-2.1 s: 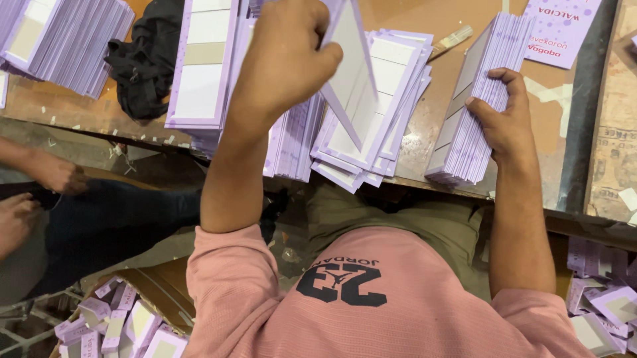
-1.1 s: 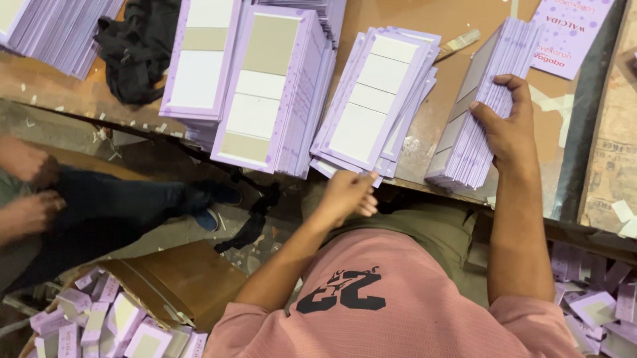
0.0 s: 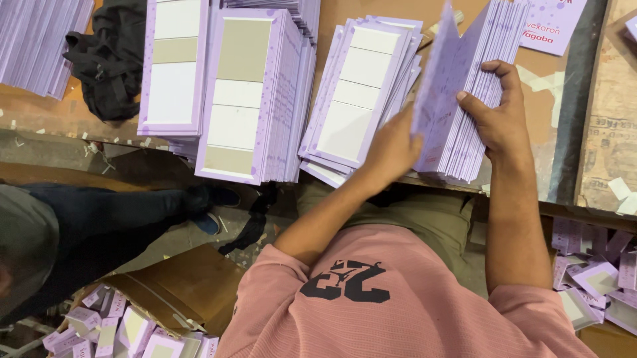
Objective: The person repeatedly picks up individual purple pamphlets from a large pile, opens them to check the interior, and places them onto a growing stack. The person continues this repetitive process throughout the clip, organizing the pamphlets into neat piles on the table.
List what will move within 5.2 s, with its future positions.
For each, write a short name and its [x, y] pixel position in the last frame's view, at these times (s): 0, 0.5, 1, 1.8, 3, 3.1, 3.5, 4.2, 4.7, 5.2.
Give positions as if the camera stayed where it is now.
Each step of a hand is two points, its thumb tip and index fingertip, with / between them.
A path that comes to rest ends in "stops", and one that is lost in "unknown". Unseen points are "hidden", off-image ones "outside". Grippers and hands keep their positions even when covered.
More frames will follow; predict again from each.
purple pamphlet with grey band: [436, 89] [441, 98] [474, 78] [389, 32] [349, 96] stops
purple pamphlet with grey band: hidden hidden hidden [441, 96] [441, 96] [441, 96] [441, 96] [446, 90] [420, 95] [373, 77]
left hand: [419, 135]/[418, 102] [422, 167]/[435, 132] [406, 165]/[417, 153] [380, 49]/[374, 51] [399, 119]/[395, 95] [434, 125]/[429, 95] [439, 117]/[430, 85] [449, 114]/[434, 85] [408, 116]/[404, 91] [367, 69]/[356, 42]
right hand: [460, 97]/[482, 69] [462, 99]/[484, 72] [471, 86]/[471, 73] [460, 101]/[473, 63] [455, 97]/[479, 58] [454, 96]/[485, 53] [456, 97]/[493, 51] [457, 96]/[496, 53] stops

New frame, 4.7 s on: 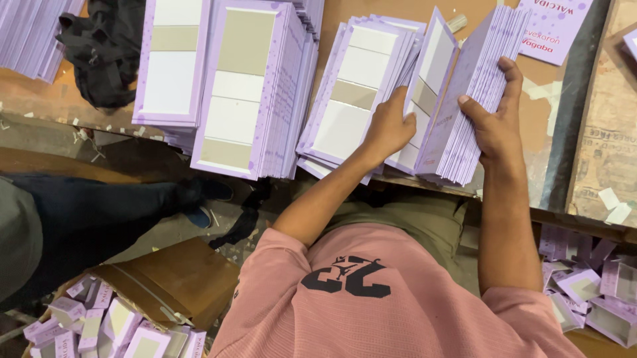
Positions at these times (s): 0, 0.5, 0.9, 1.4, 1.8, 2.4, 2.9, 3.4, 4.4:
purple pamphlet with grey band: [425, 95] [383, 73] [365, 96] [361, 104] [350, 95] stops
purple pamphlet with white panels: hidden [446, 112] [446, 112] [446, 112] [446, 112] [446, 112] [446, 112] [461, 92] [421, 97]
left hand: [411, 116]/[408, 91] [376, 65]/[366, 37] [348, 61]/[341, 32] [305, 145]/[310, 136] [334, 146]/[335, 137] [401, 156]/[400, 158] [449, 137]/[434, 115] [448, 138]/[442, 118] [371, 131]/[373, 130]
right hand: [462, 103]/[499, 62] [463, 103]/[500, 63] [464, 103]/[501, 65] [465, 105]/[501, 66] [461, 104]/[497, 64] [464, 103]/[500, 65] [463, 101]/[502, 62] [462, 100]/[502, 63] [472, 108]/[510, 70]

